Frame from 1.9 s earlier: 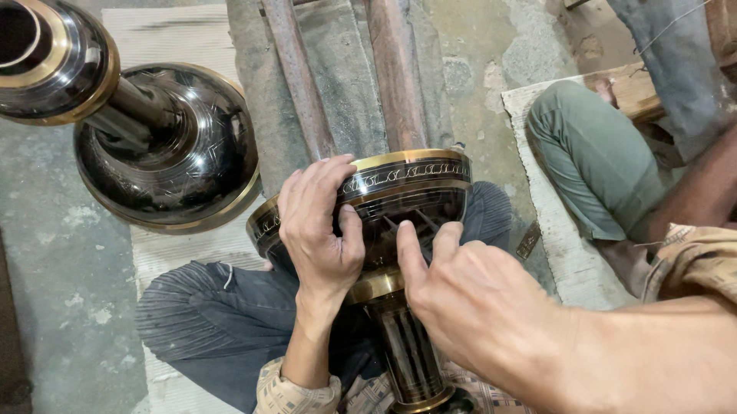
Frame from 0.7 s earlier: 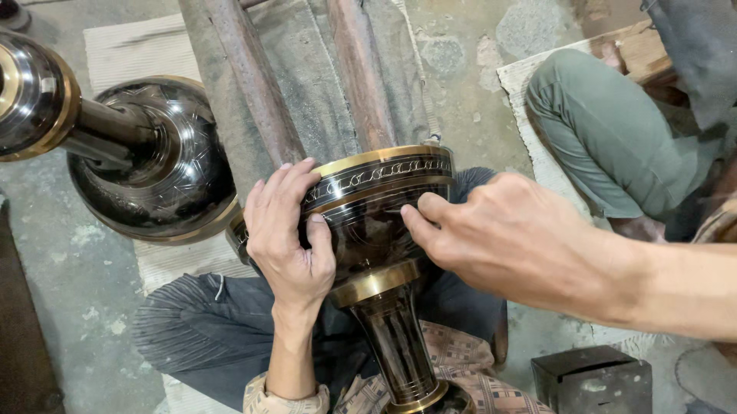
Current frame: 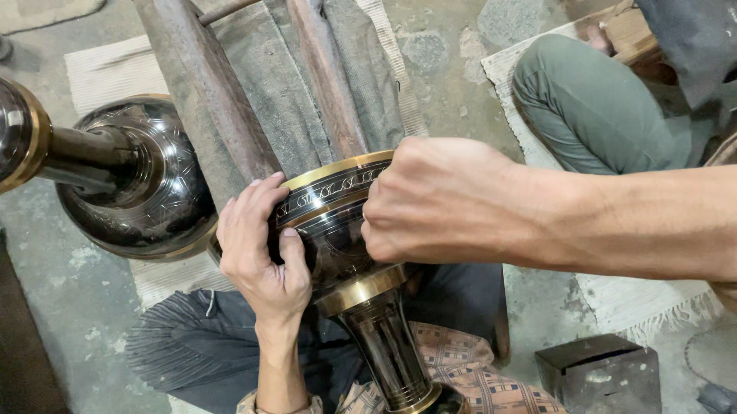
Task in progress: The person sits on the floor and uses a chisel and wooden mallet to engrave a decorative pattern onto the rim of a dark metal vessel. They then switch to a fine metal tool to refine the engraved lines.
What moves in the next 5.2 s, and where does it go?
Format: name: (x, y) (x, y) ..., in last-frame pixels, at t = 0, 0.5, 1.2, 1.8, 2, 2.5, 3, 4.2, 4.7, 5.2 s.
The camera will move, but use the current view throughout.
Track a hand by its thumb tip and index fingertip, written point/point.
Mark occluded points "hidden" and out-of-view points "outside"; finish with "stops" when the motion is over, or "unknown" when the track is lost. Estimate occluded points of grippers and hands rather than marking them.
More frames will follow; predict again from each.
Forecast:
black and brass vessel with engraved rim: (343, 244) (344, 245) (343, 247) (342, 247) (340, 250) (340, 252) (331, 257) (342, 251) stops
dark metal divider compass: hidden hidden hidden (405, 218) (459, 134) (439, 151) (451, 176) (434, 224) stops
left hand: (288, 229)/(281, 190) (287, 229)/(280, 189) (285, 230)/(277, 191) (288, 223)/(270, 191) (294, 217)/(271, 192) (246, 243)/(226, 221) (261, 263)/(216, 233) (402, 256)/(397, 218) stops
right hand: (404, 209)/(421, 209) (400, 215)/(417, 213) (402, 211)/(417, 205) (412, 235)/(363, 194) (429, 164)/(446, 143) (419, 176)/(435, 167) (428, 197)/(427, 163) (443, 245)/(427, 203) stops

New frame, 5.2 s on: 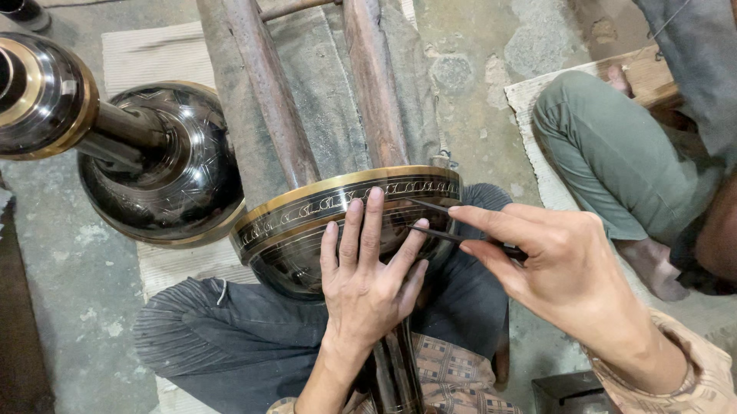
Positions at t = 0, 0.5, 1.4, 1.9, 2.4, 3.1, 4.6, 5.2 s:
black and brass vessel with engraved rim: (364, 246) (364, 248) (349, 253) (350, 253) (356, 248) (367, 244) hidden (372, 244)
dark metal divider compass: (463, 229) (448, 229) (408, 237) (421, 243) (436, 245) (442, 238) hidden hidden
left hand: (421, 258)/(422, 221) (386, 255)/(377, 228) (336, 218)/(325, 166) (335, 217)/(326, 167) (336, 217)/(329, 164) (339, 217)/(332, 162) unknown
right hand: (469, 250)/(458, 209) (473, 257)/(445, 208) (443, 280)/(410, 223) (455, 284)/(416, 232) (483, 282)/(434, 244) (491, 264)/(443, 219) (465, 211)/(428, 202) (473, 209)/(427, 196)

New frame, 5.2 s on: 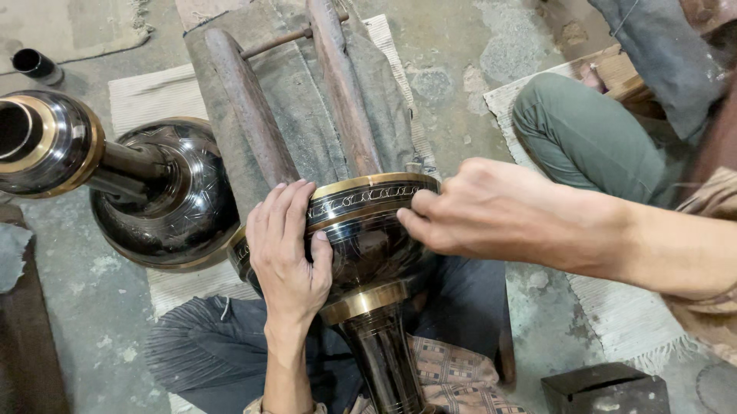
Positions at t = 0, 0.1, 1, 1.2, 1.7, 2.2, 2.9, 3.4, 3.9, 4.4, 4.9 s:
black and brass vessel with engraved rim: (352, 256) (353, 257) (356, 263) (353, 262) (349, 261) (347, 262) (344, 263) (342, 265) (334, 266) (339, 264) (342, 260)
dark metal divider compass: hidden (432, 222) (424, 189) (443, 191) (440, 240) (433, 241) (419, 238) (375, 244) (368, 246) (391, 252) (391, 253)
left hand: (319, 232)/(307, 185) (320, 232)/(308, 186) (308, 267)/(245, 223) (349, 259)/(281, 210) (395, 246)/(335, 188) unknown
right hand: (445, 215)/(402, 207) (448, 228)/(410, 196) (402, 214)/(424, 178) (415, 217)/(434, 166) (440, 259)/(431, 219) (436, 264)/(416, 219) (431, 264)/(409, 223) (403, 266)/(389, 244) (395, 279)/(371, 241) (426, 294)/(383, 246) (423, 296)/(385, 252)

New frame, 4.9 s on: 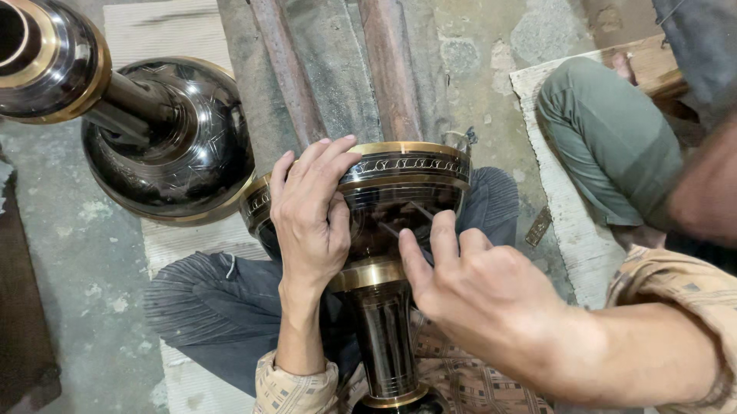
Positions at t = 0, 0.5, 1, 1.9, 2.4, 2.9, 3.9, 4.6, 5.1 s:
black and brass vessel with engraved rim: (366, 229) (377, 226) (378, 223) (384, 221) (375, 231) (365, 237) (383, 233) (378, 230) (377, 230)
dark metal divider compass: (417, 227) (431, 229) (443, 221) (462, 213) (472, 208) (482, 181) (489, 206) (480, 213) (480, 214)
left hand: (332, 197)/(353, 153) (336, 194)/(357, 152) (337, 193)/(360, 152) (338, 190)/(359, 152) (327, 225)/(291, 186) (368, 327)/(317, 286) (404, 244)/(324, 198) (422, 216)/(364, 148) (421, 218)/(364, 149)
right hand: (446, 273)/(411, 226) (436, 258)/(441, 203) (487, 235)/(443, 194) (462, 200)/(464, 189) (479, 244)/(458, 181) (464, 198)/(472, 184) (485, 233)/(481, 188) (483, 240)/(479, 197) (480, 241)/(474, 196)

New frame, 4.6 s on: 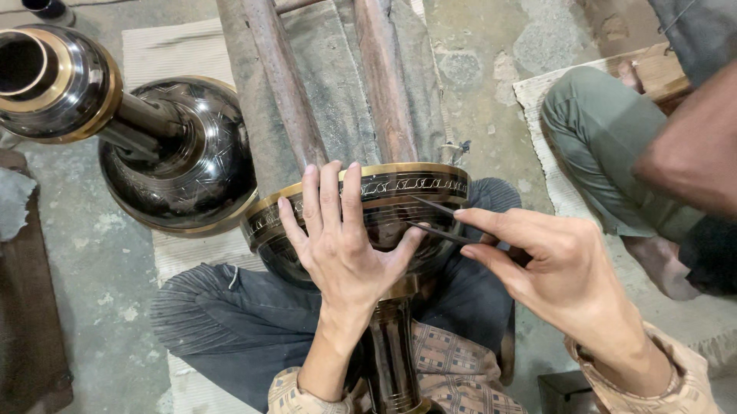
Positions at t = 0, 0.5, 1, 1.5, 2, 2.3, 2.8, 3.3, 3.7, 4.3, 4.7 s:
dark metal divider compass: (466, 228) (465, 229) (459, 226) (459, 228) (461, 229) (461, 229) (460, 229) (460, 229) (461, 229) (452, 228) (406, 233)
right hand: (470, 254)/(464, 211) (467, 255)/(458, 212) (461, 248)/(449, 208) (465, 249)/(452, 209) (465, 251)/(451, 211) (464, 251)/(451, 211) (463, 251)/(450, 211) (466, 252)/(451, 213) (467, 252)/(452, 213) (459, 250)/(445, 206) (463, 266)/(416, 220)

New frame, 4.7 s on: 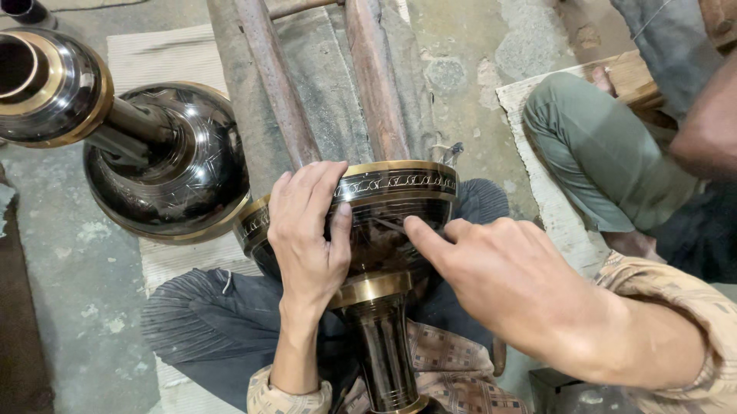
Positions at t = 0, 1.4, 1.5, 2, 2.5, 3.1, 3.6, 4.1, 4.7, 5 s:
black and brass vessel with engraved rim: (360, 244) (360, 241) (362, 240) (365, 235) (372, 231) (378, 230) (376, 231) (376, 234) (363, 242) (365, 239)
dark metal divider compass: (405, 229) (411, 240) (414, 240) (419, 240) hidden hidden hidden hidden (469, 177) (462, 150)
left hand: (344, 203)/(338, 164) (335, 194)/(337, 162) (338, 193)/(341, 161) (333, 190)/(339, 159) (339, 188)/(344, 156) (341, 188)/(344, 157) (339, 187)/(342, 159) (338, 196)/(336, 162) (386, 292)/(307, 264) (381, 291)/(290, 269)
right hand: (462, 259)/(415, 215) (447, 293)/(407, 240) (455, 286)/(413, 240) (459, 263)/(424, 210) (463, 224)/(429, 197) (454, 209)/(451, 201) (449, 207)/(453, 201) (451, 208)/(446, 203) (455, 192)/(458, 183) (435, 173)/(452, 156)

